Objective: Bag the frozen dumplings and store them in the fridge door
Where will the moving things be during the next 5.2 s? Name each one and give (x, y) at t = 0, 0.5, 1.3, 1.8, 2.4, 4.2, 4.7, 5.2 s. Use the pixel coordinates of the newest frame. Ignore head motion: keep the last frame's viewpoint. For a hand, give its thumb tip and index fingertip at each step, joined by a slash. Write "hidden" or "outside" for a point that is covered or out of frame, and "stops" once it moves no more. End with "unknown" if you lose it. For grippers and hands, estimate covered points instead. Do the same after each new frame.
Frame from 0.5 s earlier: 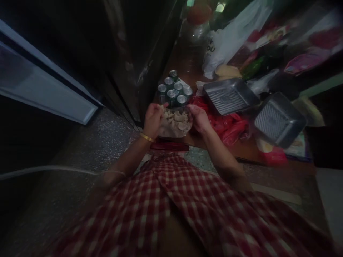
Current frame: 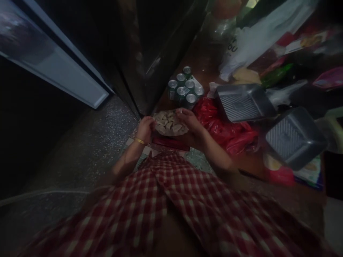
clear plastic bag of dumplings: (170, 124) (176, 122) (174, 121) (170, 128) (171, 126) (173, 128) (174, 127) (177, 127)
left hand: (155, 119)/(152, 119) (164, 114)/(161, 116) (162, 109)/(160, 110) (173, 113)/(174, 114) (167, 113)/(167, 114) (172, 113)/(171, 118) (170, 117)/(171, 118) (173, 115)/(174, 116)
right hand: (175, 113)/(176, 113) (193, 103)/(194, 109) (182, 104)/(176, 103) (165, 118)/(163, 117) (171, 112)/(172, 114) (172, 117)/(171, 118) (173, 117)/(175, 117) (177, 117)/(175, 115)

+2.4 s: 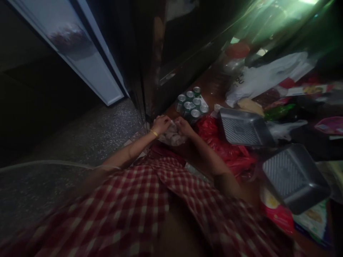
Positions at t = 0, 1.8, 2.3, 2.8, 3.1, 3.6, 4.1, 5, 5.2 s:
left hand: (171, 122)/(171, 124) (176, 124)/(173, 128) (173, 126)/(173, 128) (176, 126)/(177, 126) (177, 126)/(177, 127) (178, 125)/(179, 126) (178, 126)/(178, 127) stops
right hand: (174, 122)/(175, 124) (174, 128)/(174, 128) (175, 127)/(178, 128) (179, 128)/(178, 126) stops

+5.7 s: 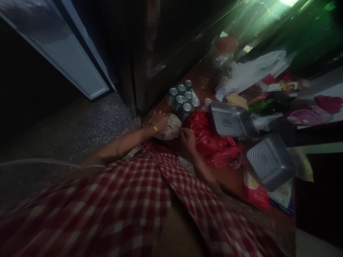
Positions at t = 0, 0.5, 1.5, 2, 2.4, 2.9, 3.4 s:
clear plastic bag of dumplings: (170, 127) (169, 127) (107, 156) (24, 157) (36, 112) (46, 72) (59, 62)
left hand: (167, 122)/(165, 121) (167, 121)/(165, 121) (101, 153)/(98, 157) (24, 152)/(16, 159) unknown
right hand: (181, 131)/(178, 130) (180, 143)/(176, 142) unknown

